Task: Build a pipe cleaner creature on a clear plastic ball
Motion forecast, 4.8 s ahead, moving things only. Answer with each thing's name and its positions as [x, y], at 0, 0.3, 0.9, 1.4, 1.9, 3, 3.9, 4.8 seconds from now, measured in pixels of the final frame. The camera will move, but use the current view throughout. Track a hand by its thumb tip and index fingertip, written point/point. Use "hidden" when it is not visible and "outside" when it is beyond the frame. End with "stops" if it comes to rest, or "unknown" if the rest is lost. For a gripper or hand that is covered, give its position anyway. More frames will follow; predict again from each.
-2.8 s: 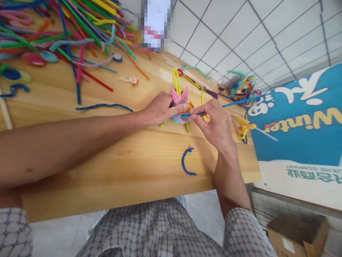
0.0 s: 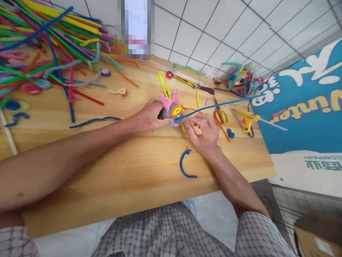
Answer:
long blue pipe cleaner: [217, 106] [226, 108] [245, 116] [232, 115] [219, 99] [217, 98] [231, 97] [199, 106]
left hand: [174, 121]/[175, 113] [173, 122]/[175, 112] [181, 127]/[177, 111] [174, 130]/[174, 115] [177, 123]/[176, 111] [178, 121]/[178, 112] [176, 123]/[174, 106] [175, 126]/[173, 107]
right hand: [186, 123]/[185, 121] [178, 123]/[184, 116] [181, 124]/[187, 113] [181, 129]/[185, 115] [181, 135]/[188, 114] [183, 135]/[188, 118] [180, 136]/[188, 112] [187, 117]/[187, 112]

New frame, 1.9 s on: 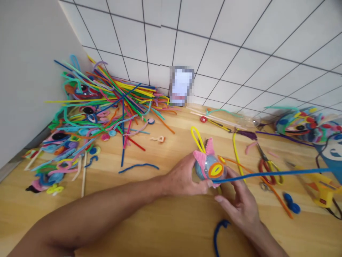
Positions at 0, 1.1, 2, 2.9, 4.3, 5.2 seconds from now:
clear ball creature with pink ears: [211, 169] [209, 168] [209, 164] [210, 170] [244, 178] [242, 176]
long blue pipe cleaner: [275, 173] [271, 172] [294, 169] [243, 172] [279, 188] [273, 181]
left hand: [213, 186]/[211, 168] [214, 184]/[215, 171] [211, 183]/[208, 158] [211, 192]/[208, 160] [247, 222]/[230, 163] [242, 217]/[228, 168]
right hand: [214, 192]/[224, 169] [217, 193]/[224, 173] [216, 204]/[230, 184] [228, 186]/[228, 179] [309, 193]/[294, 189] [287, 178]/[280, 180]

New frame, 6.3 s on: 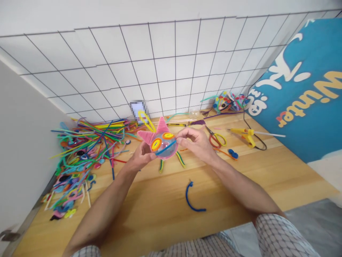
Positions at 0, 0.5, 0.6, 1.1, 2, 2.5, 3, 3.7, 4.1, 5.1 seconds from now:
left hand: [156, 156]/[162, 143] [156, 155]/[162, 137] [156, 155]/[162, 138] [157, 149]/[166, 139] [159, 151]/[168, 139] [161, 150]/[169, 140] [163, 151]/[168, 138] [164, 153]/[166, 138] [171, 159]/[169, 138] [168, 157]/[165, 137]
right hand: [175, 140]/[176, 141] [174, 140]/[174, 138] [174, 139]/[174, 138] [174, 138]/[174, 134] [174, 136]/[175, 134] [175, 138]/[177, 137] [171, 140]/[176, 139] [170, 147]/[171, 138] stops

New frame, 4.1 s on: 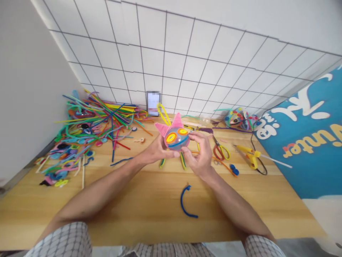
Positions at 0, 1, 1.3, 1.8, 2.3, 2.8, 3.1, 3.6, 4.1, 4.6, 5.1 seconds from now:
left hand: [181, 157]/[181, 136] [178, 155]/[178, 134] [179, 159]/[180, 135] [178, 152]/[178, 133] [178, 151]/[178, 134] [180, 151]/[178, 135] [179, 151]/[178, 134] [179, 152]/[178, 134] [178, 151]/[177, 135] [176, 149]/[177, 135] [174, 149]/[175, 136]
right hand: [182, 147]/[187, 136] [181, 148]/[187, 137] [181, 148]/[188, 138] [180, 149]/[186, 138] [178, 150]/[185, 139] [180, 149]/[178, 143] [180, 150]/[181, 141] [179, 152]/[185, 140] [178, 151]/[185, 139] [185, 139]/[184, 140] [183, 138]/[184, 138]

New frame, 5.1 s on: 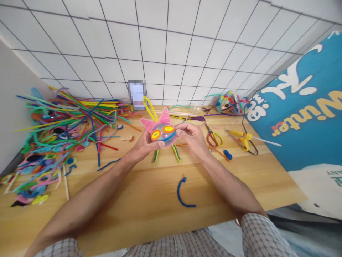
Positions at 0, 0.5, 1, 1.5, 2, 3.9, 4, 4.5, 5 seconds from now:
clear ball creature with pink ears: [163, 134] [164, 135] [163, 134] [164, 135] [162, 136] [166, 147] stops
left hand: [164, 144]/[165, 129] [167, 153]/[168, 127] [166, 147]/[168, 129] [164, 147]/[168, 129] [166, 147]/[167, 132] [168, 154]/[167, 146] [168, 153]/[168, 146] [169, 151]/[170, 146] [171, 152]/[170, 146]
right hand: [173, 131]/[174, 130] [174, 130]/[176, 129] [173, 130]/[175, 130] [172, 131]/[176, 130] [172, 130]/[172, 135] [166, 145]/[164, 140] [165, 145]/[163, 141] [165, 146]/[164, 141] [170, 147]/[167, 142]

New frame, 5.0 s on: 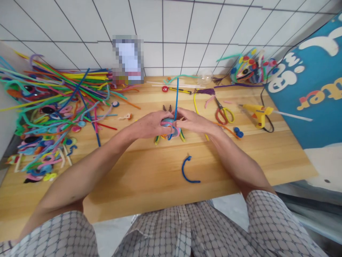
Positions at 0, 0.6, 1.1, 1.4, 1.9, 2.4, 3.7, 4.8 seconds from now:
long blue pipe cleaner: [176, 111] [182, 110] [193, 111] [192, 126] [190, 132] [188, 137] [187, 139] [185, 130]
left hand: [174, 130]/[174, 124] [174, 131]/[174, 125] [174, 132]/[175, 125] [174, 132]/[175, 125] [174, 131]/[174, 125] [173, 131]/[175, 126] [174, 131]/[175, 126] [177, 121]/[172, 120]
right hand: [173, 125]/[170, 119] [180, 124]/[176, 121] [178, 126]/[176, 127] [179, 126]/[178, 129] [182, 130]/[178, 130] [181, 134]/[174, 133] [180, 136]/[175, 135] [176, 130]/[176, 122]

